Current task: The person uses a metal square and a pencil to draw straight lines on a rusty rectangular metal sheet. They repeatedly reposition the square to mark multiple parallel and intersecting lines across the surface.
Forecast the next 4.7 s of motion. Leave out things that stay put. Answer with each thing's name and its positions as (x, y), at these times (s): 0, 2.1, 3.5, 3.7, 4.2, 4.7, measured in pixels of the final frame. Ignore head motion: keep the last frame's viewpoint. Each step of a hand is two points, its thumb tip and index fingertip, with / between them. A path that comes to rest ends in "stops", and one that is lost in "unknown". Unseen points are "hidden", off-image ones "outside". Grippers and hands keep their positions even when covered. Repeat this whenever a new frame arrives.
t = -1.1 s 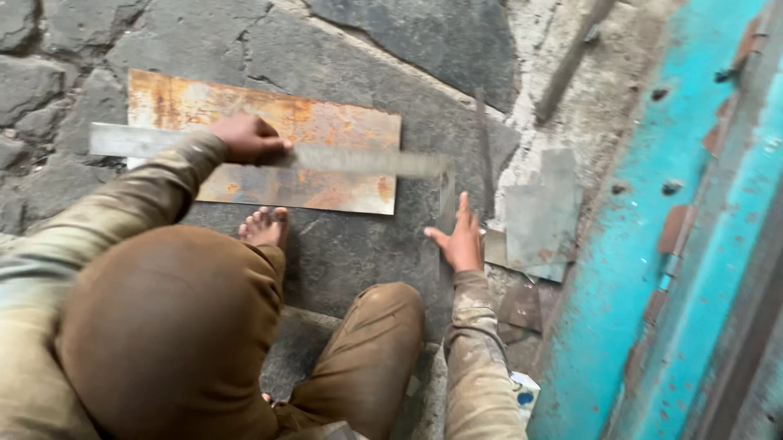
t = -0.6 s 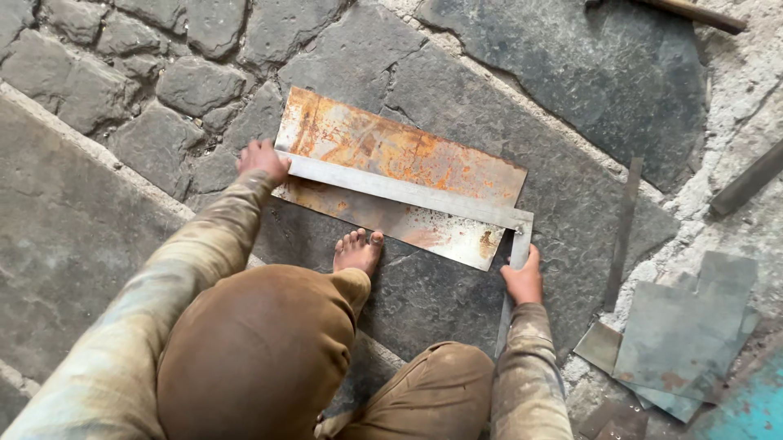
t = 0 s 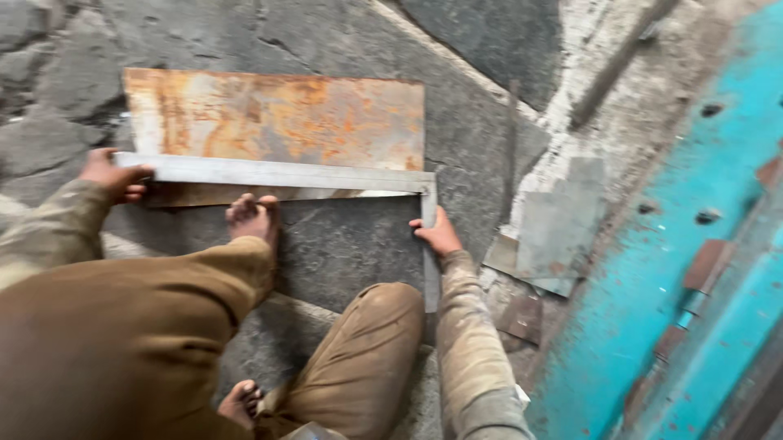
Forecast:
L-shaped metal square: (279, 175) (297, 159) (372, 115) (326, 146) (295, 165) (298, 160)
rusty rectangular metal sheet: (276, 134) (276, 134) (314, 157) (312, 171) stops
left hand: (196, 179)/(169, 161) (257, 167)/(266, 156) (211, 162)/(201, 129) (150, 113)/(160, 127) (161, 145)/(169, 151) (155, 132)/(165, 145)
right hand: (418, 230)/(424, 205) (489, 204)/(461, 192) (403, 190)/(405, 153) (360, 185)/(350, 149) (315, 176)/(307, 140) (334, 175)/(340, 142)

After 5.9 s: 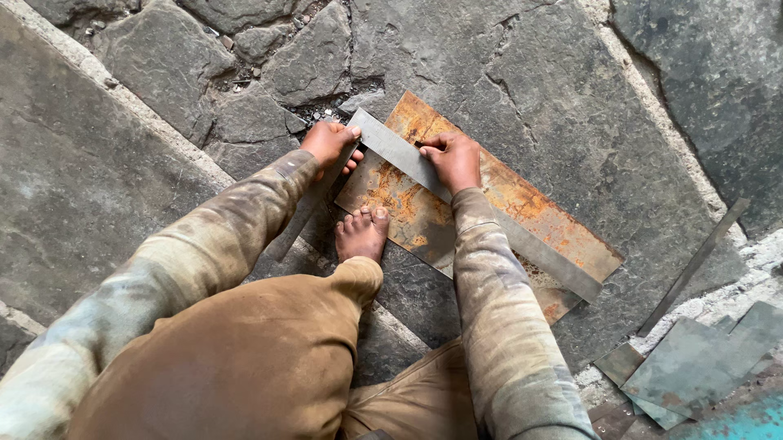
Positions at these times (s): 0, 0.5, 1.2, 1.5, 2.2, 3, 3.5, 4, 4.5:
L-shaped metal square: (443, 191) (446, 194) (480, 180) (518, 145) (603, 168) (365, 172) (336, 186) (363, 174) (362, 180)
rusty rectangular metal sheet: (471, 208) (471, 208) (471, 208) (479, 205) (442, 200) (424, 221) stops
short yellow and dark pencil: (423, 145) (424, 147) hidden hidden hidden hidden (512, 237) (519, 250) (521, 253)
left hand: (357, 129)/(357, 142) (358, 131)/(359, 143) (375, 208)/(361, 195) (379, 188)/(353, 154) (358, 132)/(381, 108) (390, 243)/(397, 228) (393, 245)/(407, 232) (428, 180)/(465, 167) (468, 181)/(476, 168)
right hand: (425, 149)/(427, 141) (423, 152)/(426, 146) (508, 206)/(505, 187) (531, 219)/(530, 202) (560, 218)/(563, 192) (504, 250)/(538, 223) (499, 242)/(517, 227) (503, 251)/(522, 237) (508, 250)/(524, 238)

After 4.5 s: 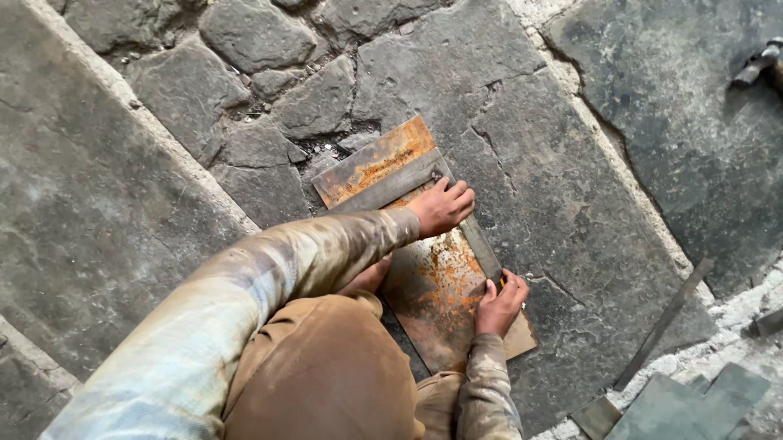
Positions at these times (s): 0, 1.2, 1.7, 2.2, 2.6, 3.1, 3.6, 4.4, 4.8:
L-shaped metal square: (361, 200) (327, 217) (337, 211) (352, 203) (353, 201) (314, 226) (319, 226) (323, 226) (396, 201)
short yellow and dark pencil: (502, 282) (507, 283) (499, 289) (498, 285) (502, 287) hidden hidden hidden (540, 336)
left hand: (460, 212)/(468, 201) (461, 212)/(472, 201) (459, 210)/(470, 197) (460, 208)/(465, 200) (459, 209)/(470, 199) (368, 233)/(377, 209) (380, 241)/(381, 219) (377, 244)/(384, 214) (375, 222)/(383, 198)
right hand: (489, 279)/(505, 268) (494, 279)/(509, 272) (489, 281)/(504, 275) (488, 279)/(503, 272) (491, 280)/(506, 272) (464, 219)/(457, 199) (354, 197)/(348, 197) (510, 145)/(499, 149) (535, 336)/(535, 322)

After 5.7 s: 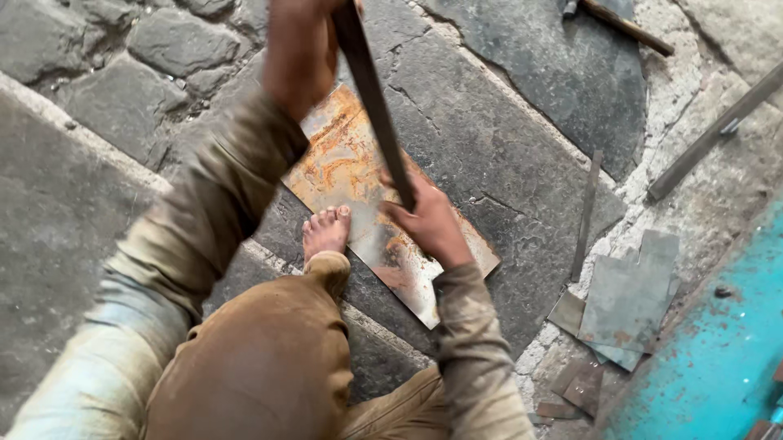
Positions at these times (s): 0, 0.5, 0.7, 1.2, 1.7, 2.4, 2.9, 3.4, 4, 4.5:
L-shaped metal square: (373, 104) (415, 237) (409, 230) (414, 220) (418, 219) (401, 205) (407, 209) (402, 202) (401, 205) (402, 208)
short yellow and dark pencil: (490, 274) (466, 274) hidden hidden hidden hidden hidden hidden hidden hidden
left hand: outside (324, 159)/(332, 158) (325, 146)/(329, 152) (333, 139)/(332, 150) (337, 138)/(335, 146) (327, 127)/(322, 134) (328, 128)/(322, 138) (330, 128)/(323, 133) stops
right hand: (387, 205)/(399, 166) (473, 315)/(476, 280) (473, 316)/(483, 292) (480, 306)/(492, 286) (482, 308)/(496, 289) (459, 243)/(462, 237) (451, 235)/(454, 228) (481, 238)/(482, 238) (469, 255)/(471, 250) (498, 250)/(496, 250)

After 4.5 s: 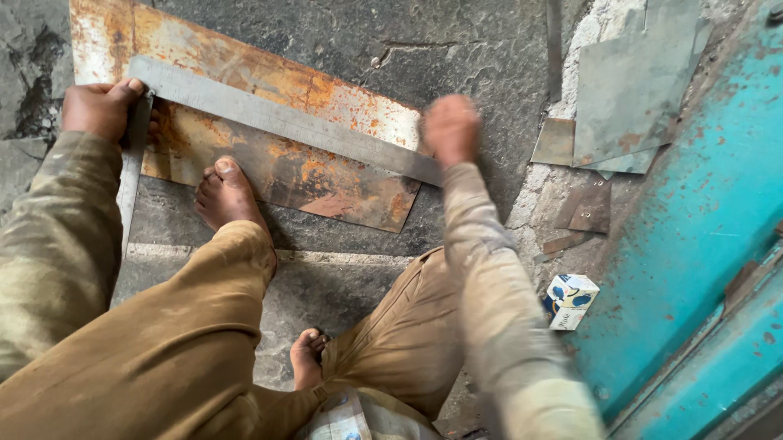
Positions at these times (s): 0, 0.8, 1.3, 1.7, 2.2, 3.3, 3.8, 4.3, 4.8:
L-shaped metal square: (303, 128) (325, 105) (308, 178) (314, 173) (313, 173) (295, 166) stops
short yellow and dark pencil: hidden hidden (381, 180) (388, 175) (390, 180) (372, 171) (341, 155) (359, 157) (375, 158)
left hand: (138, 79)/(139, 90) (169, 95)/(167, 102) (160, 170)/(173, 180) (168, 163)/(179, 172) (171, 162)/(182, 174) (261, 171)/(262, 153) stops
right hand: (434, 117)/(432, 119) (401, 141)/(398, 100) (392, 194)/(377, 164) (396, 194)/(382, 162) (398, 196)/(386, 165) (374, 176)/(364, 155) (342, 160)/(339, 150) (368, 117)/(365, 118) (381, 163)/(381, 156)

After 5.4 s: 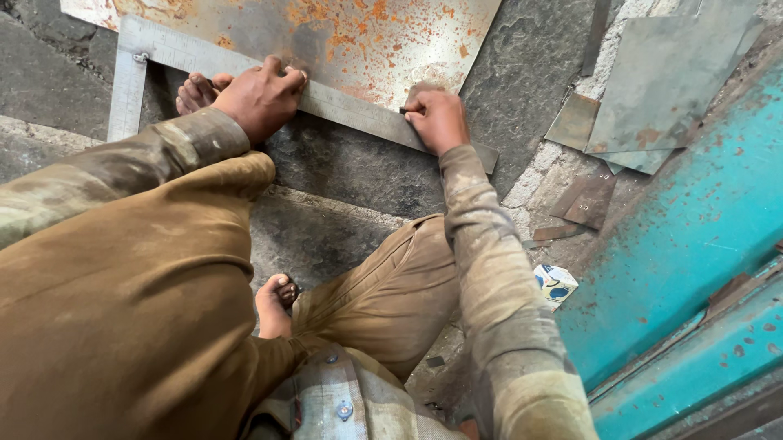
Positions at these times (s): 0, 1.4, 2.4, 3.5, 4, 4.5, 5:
L-shaped metal square: (318, 100) (457, 21) (383, 70) (407, 83) (410, 84) stops
rusty rectangular metal sheet: (306, 31) (276, 12) (283, 39) (327, 54) stops
short yellow and dark pencil: (407, 110) hidden (427, 124) (438, 135) (442, 134) (441, 133) (437, 125)
left hand: (278, 100)/(286, 86) (106, 14)/outside (244, 111)/(231, 89) outside outside outside outside
right hand: (413, 108)/(415, 107) (454, 144)/(468, 113) (429, 143)/(433, 112) (424, 154)/(443, 130) (426, 152)/(446, 129) (424, 152)/(446, 129) (427, 131)/(439, 112)

